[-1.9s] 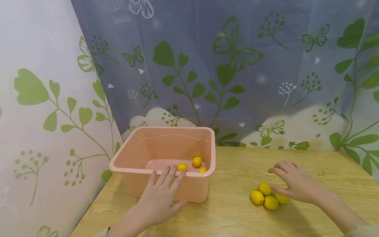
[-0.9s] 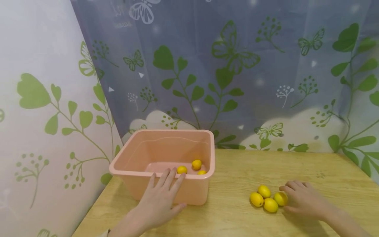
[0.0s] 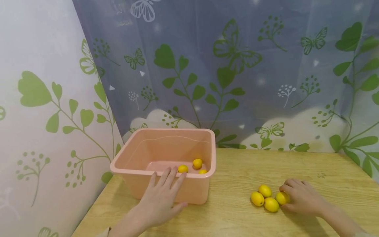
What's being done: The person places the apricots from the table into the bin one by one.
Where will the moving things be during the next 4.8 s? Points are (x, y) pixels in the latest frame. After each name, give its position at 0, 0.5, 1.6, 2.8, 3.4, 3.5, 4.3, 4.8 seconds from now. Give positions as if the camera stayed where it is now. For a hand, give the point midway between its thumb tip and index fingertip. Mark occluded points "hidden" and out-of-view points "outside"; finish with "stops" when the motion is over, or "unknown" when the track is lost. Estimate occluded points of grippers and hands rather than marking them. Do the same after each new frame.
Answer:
yellow apricot: (282, 197) (279, 190) (263, 170) (230, 158) (218, 151) (215, 150) (197, 157) hidden
right hand: (276, 195) (273, 187) (258, 169) (227, 156) (216, 150) (214, 150) (199, 152) (208, 152)

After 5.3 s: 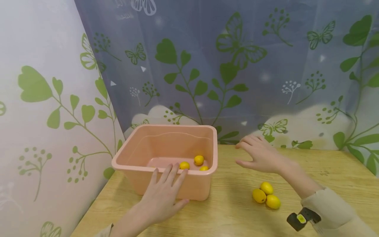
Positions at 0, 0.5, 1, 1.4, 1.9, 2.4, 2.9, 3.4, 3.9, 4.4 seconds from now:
yellow apricot: (273, 201) (273, 201) (273, 201) (273, 201) (273, 201) (274, 202) (275, 203) (276, 195) (272, 182) (259, 170)
right hand: (234, 153) (251, 167) (261, 179) (264, 188) (266, 198) (267, 200) (268, 200) (269, 192) (264, 180) (254, 168)

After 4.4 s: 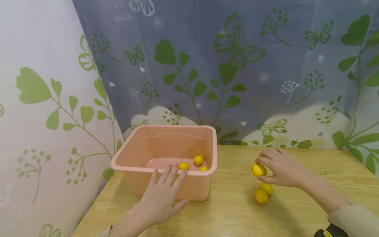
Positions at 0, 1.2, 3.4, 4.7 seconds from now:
yellow apricot: (259, 170) (222, 148) hidden hidden
right hand: (254, 168) (220, 147) (248, 167) (256, 194)

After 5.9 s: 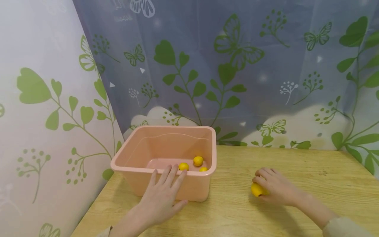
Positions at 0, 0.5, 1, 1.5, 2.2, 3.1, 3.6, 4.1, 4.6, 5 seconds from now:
yellow apricot: (258, 190) (252, 175) (240, 164) (227, 155) (211, 149) (175, 156) (152, 160) stops
right hand: (253, 186) (247, 173) (237, 163) (225, 154) (210, 149) (202, 149) (223, 153) (241, 164) (256, 176) (261, 182)

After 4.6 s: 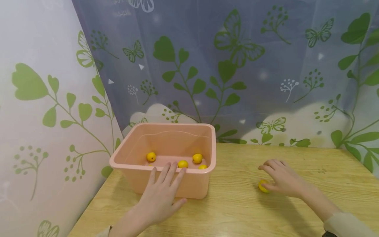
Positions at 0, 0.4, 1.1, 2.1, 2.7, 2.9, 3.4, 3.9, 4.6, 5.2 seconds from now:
yellow apricot: (264, 186) (264, 186) (265, 186) (260, 172) (243, 158) (238, 155) (226, 147) (216, 143) (197, 145) hidden
right hand: (256, 174) (260, 180) (259, 184) (254, 170) (239, 157) (235, 154) (224, 146) (213, 142) (197, 144) (195, 145)

